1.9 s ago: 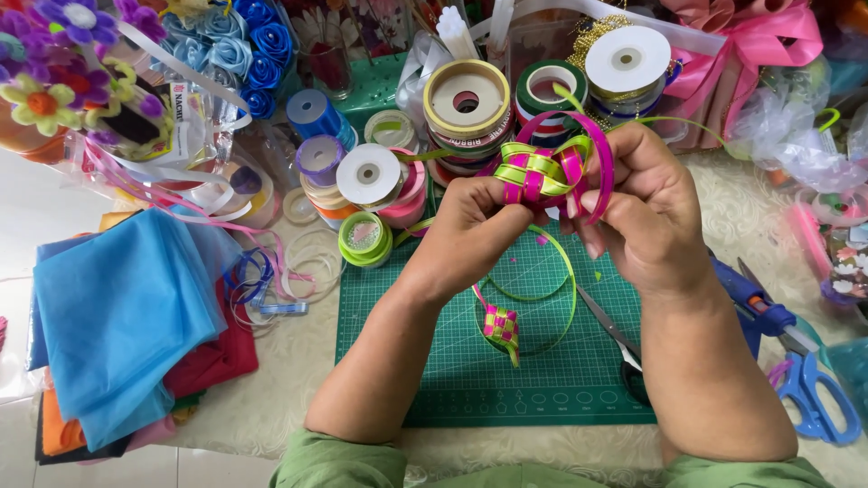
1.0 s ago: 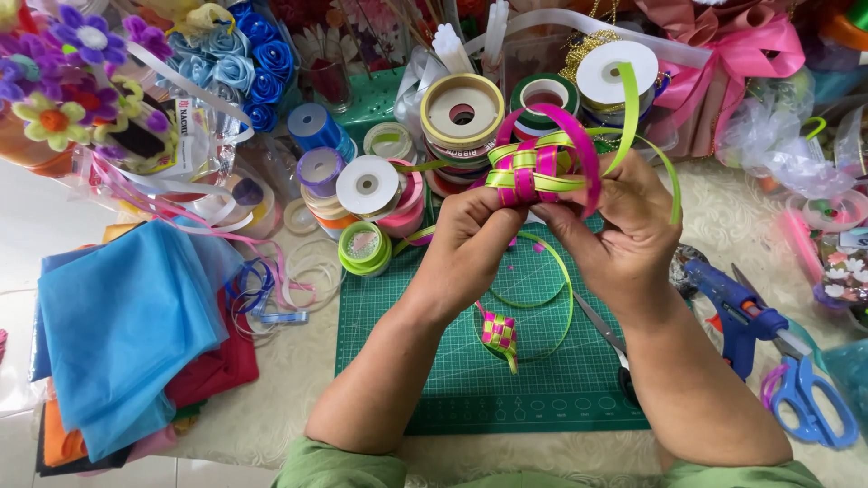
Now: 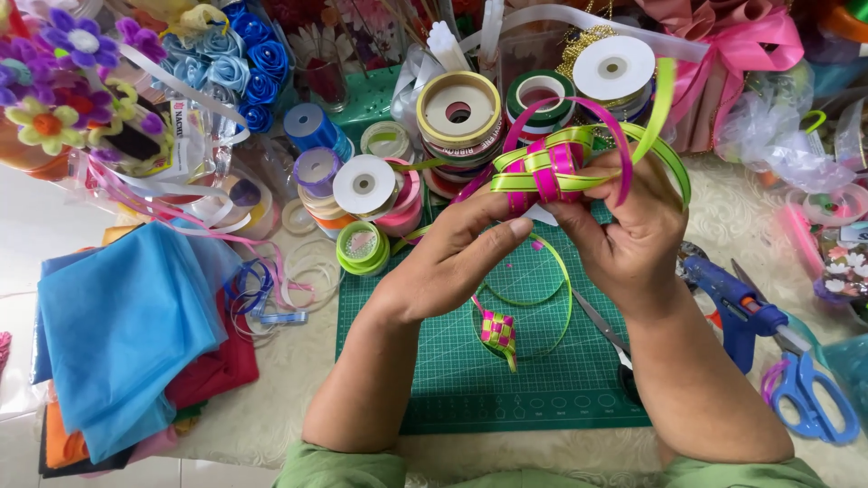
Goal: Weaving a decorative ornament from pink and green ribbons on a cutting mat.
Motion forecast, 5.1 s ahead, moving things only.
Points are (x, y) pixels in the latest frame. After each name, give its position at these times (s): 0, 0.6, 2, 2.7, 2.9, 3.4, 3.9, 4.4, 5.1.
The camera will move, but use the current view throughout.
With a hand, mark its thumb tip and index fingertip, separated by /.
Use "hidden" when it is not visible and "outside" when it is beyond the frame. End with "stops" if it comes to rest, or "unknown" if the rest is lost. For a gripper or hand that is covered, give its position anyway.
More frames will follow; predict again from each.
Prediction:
pink and green ribbon weave with long loose ends: (542, 174) (546, 177) (576, 160) (566, 171) (574, 165) (583, 163) (575, 165) (575, 162) (580, 171)
left hand: (527, 224)/(561, 195) (530, 210)/(569, 198) (536, 209)/(564, 182) (542, 210)/(537, 200) (545, 211)/(539, 196) (540, 210)/(534, 199) (539, 211)/(522, 208) (523, 197)/(511, 198) (515, 193)/(510, 195)
right hand: (548, 198)/(562, 179) (539, 202)/(548, 192) (570, 186)/(603, 203) (543, 201)/(573, 193) (547, 190)/(584, 182) (574, 191)/(589, 177) (560, 199)/(577, 176) (546, 202)/(576, 197) (535, 201)/(549, 180)

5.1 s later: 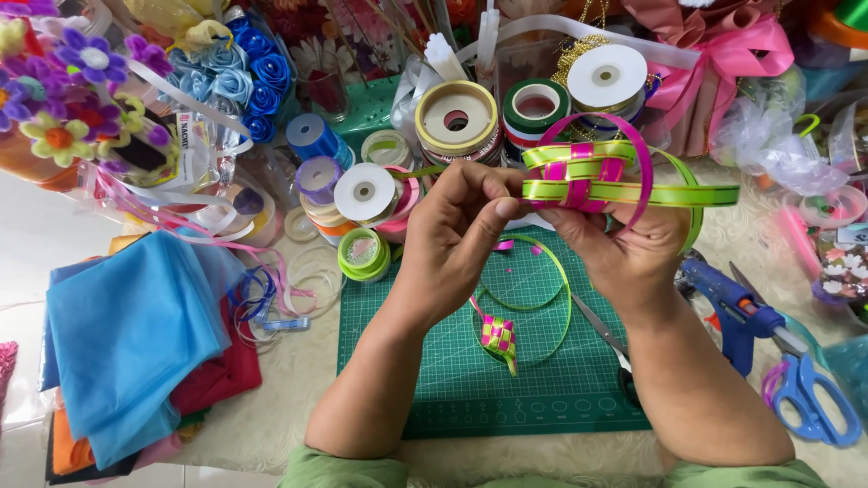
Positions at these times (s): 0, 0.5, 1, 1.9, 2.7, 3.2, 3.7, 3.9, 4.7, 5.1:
pink and green ribbon weave with long loose ends: (575, 176) (574, 177) (529, 203) (509, 202) (497, 199) (504, 200) (480, 195) (466, 186) (470, 192) (476, 195)
left hand: (511, 198)/(507, 200) (531, 219)/(518, 210) (493, 213)/(512, 137) (536, 207)/(533, 172) (527, 195)/(523, 168) (540, 206)/(527, 173) (516, 191)/(501, 159) (499, 183)/(485, 154) (495, 187)/(482, 152) (507, 193)/(493, 157)
right hand: (532, 206)/(545, 185) (534, 215)/(542, 193) (509, 234)/(512, 204) (504, 222)/(504, 227) (524, 201)/(541, 201) (532, 202)/(541, 204) (529, 212)/(546, 205) (540, 218)/(531, 202) (522, 216)/(518, 214) (513, 211)/(515, 211)

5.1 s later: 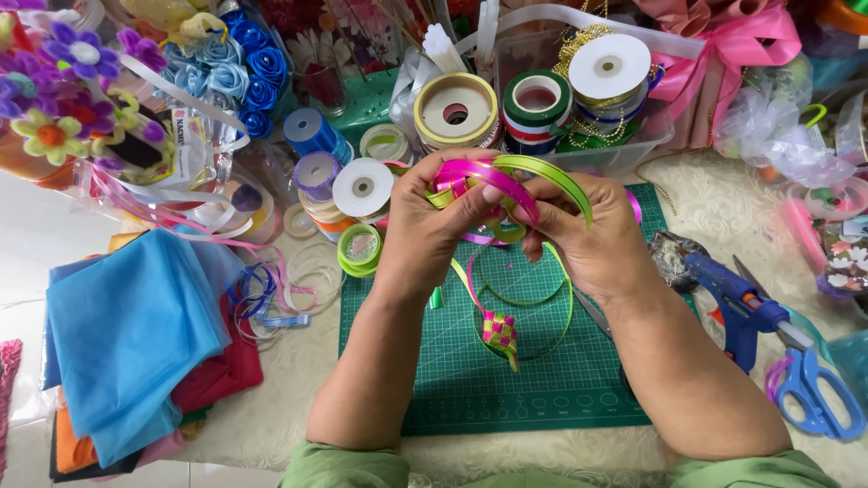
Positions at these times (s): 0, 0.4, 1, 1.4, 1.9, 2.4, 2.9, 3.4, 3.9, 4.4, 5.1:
left hand: (505, 186)/(491, 150) (523, 197)/(502, 153) (527, 192)/(509, 150) (516, 187)/(497, 147) (507, 181)/(489, 146) (518, 192)/(500, 152) (497, 180)/(487, 147) (502, 183)/(487, 148) (516, 194)/(500, 152) (527, 195)/(505, 149) (517, 186)/(488, 144)
right hand: (512, 205)/(515, 204) (523, 192)/(511, 188) (531, 198)/(514, 189) (522, 196)/(510, 193) (522, 204)/(529, 189) (523, 206)/(542, 169) (524, 207)/(546, 180) (513, 208)/(539, 176) (508, 206)/(537, 178) (511, 195)/(524, 173) (527, 189)/(532, 177)

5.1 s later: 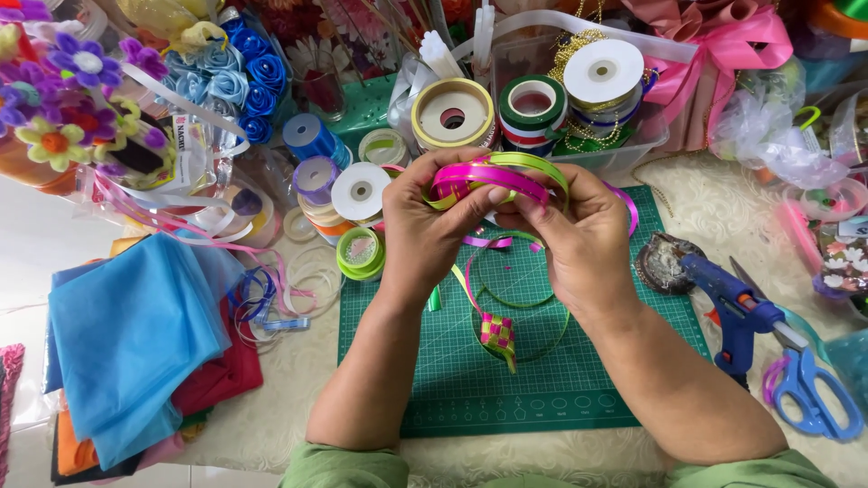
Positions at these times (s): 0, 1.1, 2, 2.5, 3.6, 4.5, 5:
pink and green ribbon weave with long loose ends: (475, 183) (524, 198) (521, 228) (514, 241) (496, 206) (513, 213) (503, 221)
left hand: (511, 191)/(483, 150) (522, 233)/(486, 126) (513, 178)/(552, 188) (514, 191)/(549, 206) (471, 169)/(501, 162) (506, 186)/(516, 160) (501, 186)/(521, 183)
right hand: (521, 193)/(527, 181) (561, 167)/(567, 165) (545, 184)/(557, 182) (630, 162)/(637, 101) (533, 206)/(513, 210) (539, 184)/(561, 179) (520, 217)/(531, 164)

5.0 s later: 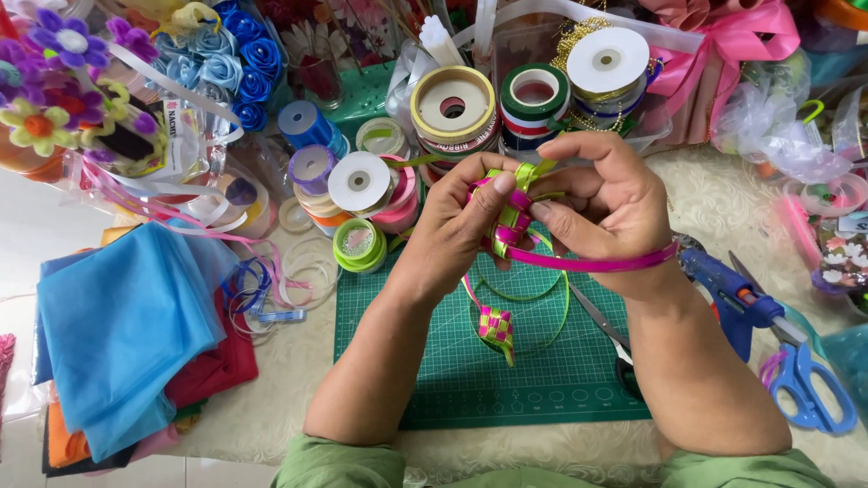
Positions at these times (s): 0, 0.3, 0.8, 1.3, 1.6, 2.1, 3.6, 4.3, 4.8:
pink and green ribbon weave with long loose ends: (507, 211) (516, 214) (514, 215) (502, 200) (497, 194) (521, 218) (463, 175) (470, 178) (484, 197)
left hand: (506, 175)/(526, 173) (514, 185)/(532, 187) (524, 192)/(528, 179) (497, 169)/(504, 165) (474, 156)/(493, 159) (523, 182)/(544, 189) (422, 138)/(462, 142) (426, 132)/(490, 142) (459, 138)/(507, 143)
right hand: (524, 207)/(537, 153) (551, 200)/(545, 154) (532, 235)/(539, 151) (531, 225)/(556, 127) (520, 217)/(543, 147) (566, 160)/(574, 161) (475, 222)/(474, 216) (475, 232)/(477, 234) (527, 180)/(553, 111)

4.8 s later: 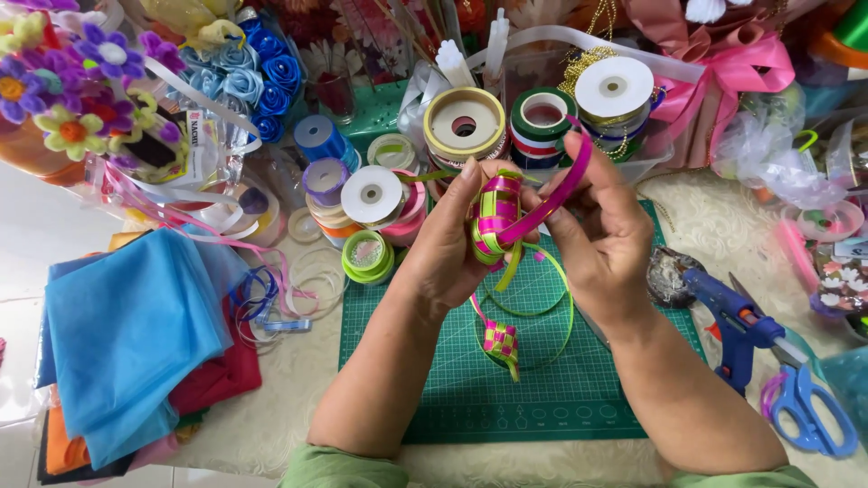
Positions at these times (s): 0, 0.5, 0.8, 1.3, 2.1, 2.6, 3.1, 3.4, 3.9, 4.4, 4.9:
pink and green ribbon weave with long loose ends: (498, 217) (493, 216) (490, 214) (486, 203) (508, 214) (505, 228) (507, 244) (495, 227) (485, 214) (474, 202) (493, 214)
left hand: (474, 160)/(519, 166) (476, 170)/(500, 152) (476, 167)/(507, 151) (458, 163)/(481, 145) (496, 182)/(512, 170) (522, 201)/(528, 193) (533, 222)/(539, 209) (519, 205)/(524, 192) (501, 187)/(505, 175) (480, 174)/(485, 157) (511, 196)/(517, 174)
right hand: (541, 202)/(568, 138) (519, 258)/(523, 241) (541, 215)/(539, 216) (515, 243)/(507, 244) (534, 216)/(533, 199) (513, 254)/(513, 231) (515, 272)/(509, 229) (572, 247)/(543, 217) (608, 201)/(586, 205) (514, 256)/(517, 258) (518, 237)/(524, 238)

